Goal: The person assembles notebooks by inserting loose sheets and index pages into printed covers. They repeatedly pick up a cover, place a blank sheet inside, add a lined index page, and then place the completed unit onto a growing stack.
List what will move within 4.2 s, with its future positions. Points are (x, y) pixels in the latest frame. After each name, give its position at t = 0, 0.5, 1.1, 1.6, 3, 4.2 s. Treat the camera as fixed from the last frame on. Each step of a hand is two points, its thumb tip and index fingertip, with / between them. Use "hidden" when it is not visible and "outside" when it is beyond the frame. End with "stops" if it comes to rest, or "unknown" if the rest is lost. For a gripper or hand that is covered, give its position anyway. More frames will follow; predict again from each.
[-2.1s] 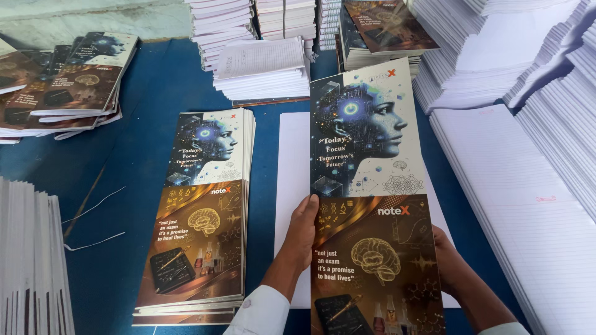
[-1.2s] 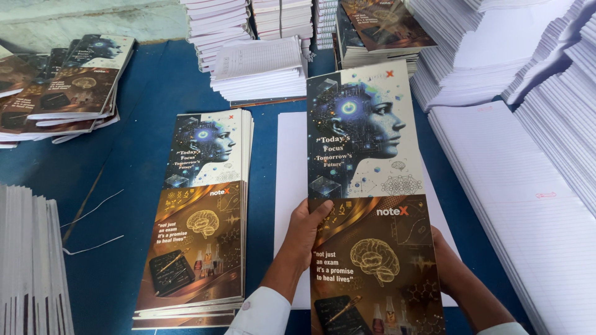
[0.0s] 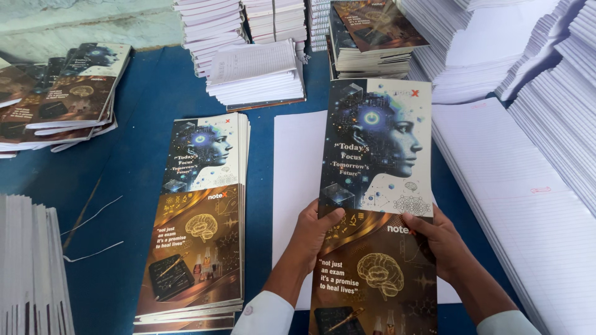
assembled noteX notebook: (375, 212) (399, 196) (341, 193) outside outside outside
left hand: (343, 210)/(343, 205) (356, 241)/(349, 219) (294, 231)/(291, 197) outside/(24, 233) outside outside
right hand: (406, 214)/(402, 203) (428, 200)/(426, 188) (390, 177)/(386, 162) (189, 168)/(187, 130) outside outside

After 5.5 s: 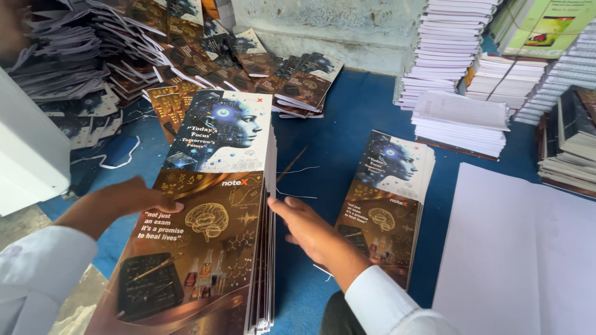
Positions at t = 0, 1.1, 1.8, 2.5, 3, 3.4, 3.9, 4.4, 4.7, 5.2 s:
assembled noteX notebook: (203, 194) (257, 195) hidden hidden hidden hidden hidden hidden hidden hidden
left hand: (179, 209)/(151, 193) (492, 229)/(479, 197) (483, 291)/(470, 274) (476, 280)/(467, 279) (503, 296)/(481, 283) (509, 298)/(488, 284) (509, 296)/(490, 283) (508, 294)/(488, 284) (487, 288)/(465, 259) (524, 299)/(494, 284)
right hand: (272, 200)/(288, 201) (529, 277)/(526, 268) (527, 334)/(533, 323) outside/(530, 329) (525, 320)/(506, 327) (523, 315)/(505, 328) (523, 319)/(504, 325) (518, 323)/(509, 329) (524, 323)/(514, 327) (521, 322)/(517, 330)

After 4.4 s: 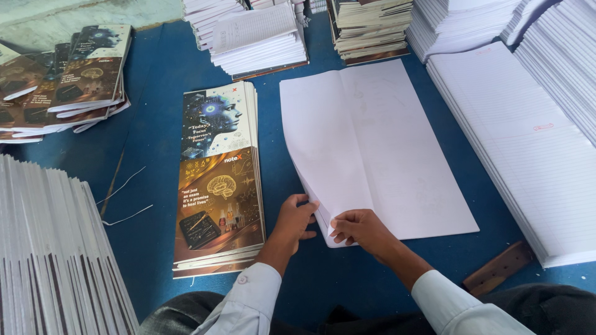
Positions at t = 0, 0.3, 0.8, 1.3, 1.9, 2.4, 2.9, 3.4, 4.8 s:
folded bundle of lined sheets: (521, 135) (521, 135) (521, 135) (521, 135) (521, 135) (521, 135) (521, 135) (525, 132) (504, 147)
left hand: (316, 202)/(308, 198) (306, 204)/(283, 186) (326, 200)/(311, 196) (312, 208)/(285, 185) (319, 196)/(311, 184) (315, 193)/(301, 177) (308, 200)/(298, 180) (307, 201)/(297, 182) (298, 203)/(288, 181)
right hand: (333, 221)/(333, 228) (336, 218)/(336, 223) (332, 220)/(336, 226) (340, 204)/(346, 223) (342, 202)/(344, 209) (414, 159)/(420, 159) (497, 187)/(511, 168) (504, 174)/(515, 161) (516, 173)/(564, 184)

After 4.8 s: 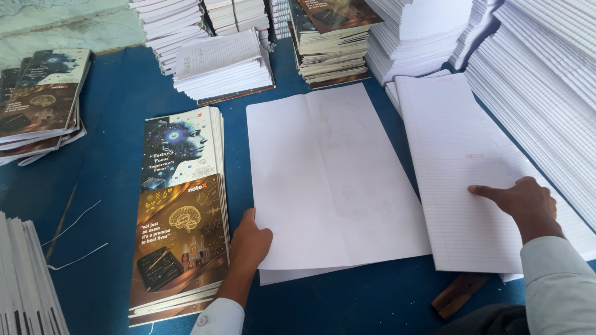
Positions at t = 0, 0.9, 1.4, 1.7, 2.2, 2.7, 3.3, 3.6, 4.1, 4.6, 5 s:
white index sheet: (331, 177) (327, 181) (317, 202) (316, 200) (313, 199) (313, 199) (314, 200) (311, 199) (299, 197) (316, 187) (322, 185)
folded bundle of lined sheets: (458, 167) (448, 159) (378, 172) (367, 182) (361, 186) (361, 187) (361, 188) (360, 187) (353, 189) (353, 186) (358, 187)
left hand: (263, 234)/(252, 211) (262, 223)/(255, 214) (263, 236)/(257, 233) (260, 228)/(253, 231) (251, 232)/(248, 223) (251, 232)/(248, 222) (252, 231)/(249, 221) (259, 212)/(261, 210) (282, 198)/(285, 187) (323, 195)/(327, 185) (336, 199)/(334, 188)
right hand: (470, 193)/(512, 201) (482, 168)/(488, 159) (410, 176)/(412, 173) (393, 185)/(393, 180) (388, 190)/(391, 178) (388, 190)/(392, 180) (389, 189)/(393, 179) (388, 191)/(393, 183) (382, 194)/(388, 188) (374, 197)/(379, 192) (372, 196)/(374, 193)

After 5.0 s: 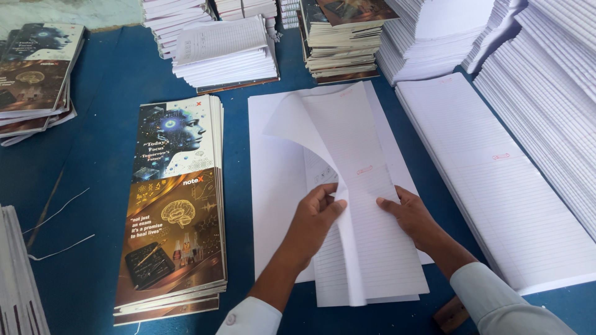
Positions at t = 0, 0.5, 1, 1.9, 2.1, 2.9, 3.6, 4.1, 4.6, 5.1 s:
white index sheet: (328, 186) (352, 194) (352, 190) (351, 193) (343, 196) (344, 202) (342, 209) (344, 215) (353, 208) (341, 212)
folded bundle of lined sheets: (368, 191) (401, 225) hidden hidden hidden hidden hidden hidden hidden hidden
left hand: (344, 203)/(342, 190) (312, 222)/(311, 210) (326, 240)/(323, 223) (308, 211)/(312, 213) (311, 213)/(314, 212) (312, 220)/(317, 218) (303, 214)/(311, 217) (312, 220)/(318, 221) (283, 205)/(284, 204) (224, 220)/(185, 208)
right hand: (379, 200)/(380, 196) (383, 204)/(382, 200) (397, 186)/(381, 200) (376, 211)/(377, 206) (368, 217)/(367, 211) (379, 193)/(370, 210) (364, 213)/(367, 213) (364, 215)/(367, 219) (377, 211)/(377, 204) (365, 217)/(368, 204)

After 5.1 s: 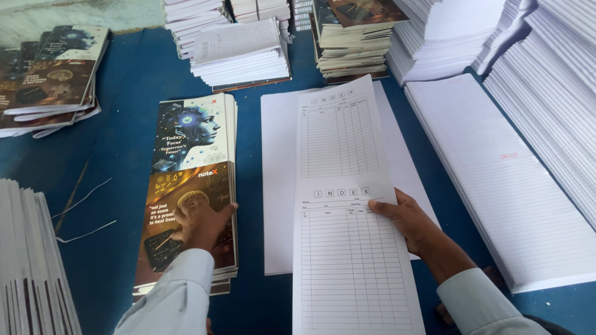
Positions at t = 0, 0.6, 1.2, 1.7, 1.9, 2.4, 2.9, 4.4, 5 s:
white index sheet: (345, 200) (349, 202) (364, 192) (365, 190) (366, 190) (396, 184) (386, 164) hidden hidden
printed noteX cover: (189, 183) (195, 181) (215, 171) (283, 179) (303, 178) (343, 197) (331, 185) (335, 177) (335, 176)
left hand: (235, 208)/(199, 196) (246, 217)/(214, 199) (215, 173)/(215, 168) (291, 195)/(294, 190) (314, 204)/(314, 203) (318, 204)/(299, 192) (284, 187)/(298, 191) (282, 180)/(299, 184) (283, 181)/(299, 184)
right hand: (368, 204)/(371, 194) (370, 206)/(372, 198) (385, 197)/(389, 190) (386, 195)/(389, 188) (384, 196)/(388, 188) (383, 199)/(380, 189) (377, 195)/(370, 180) (375, 205)/(365, 191) (375, 200)/(363, 194)

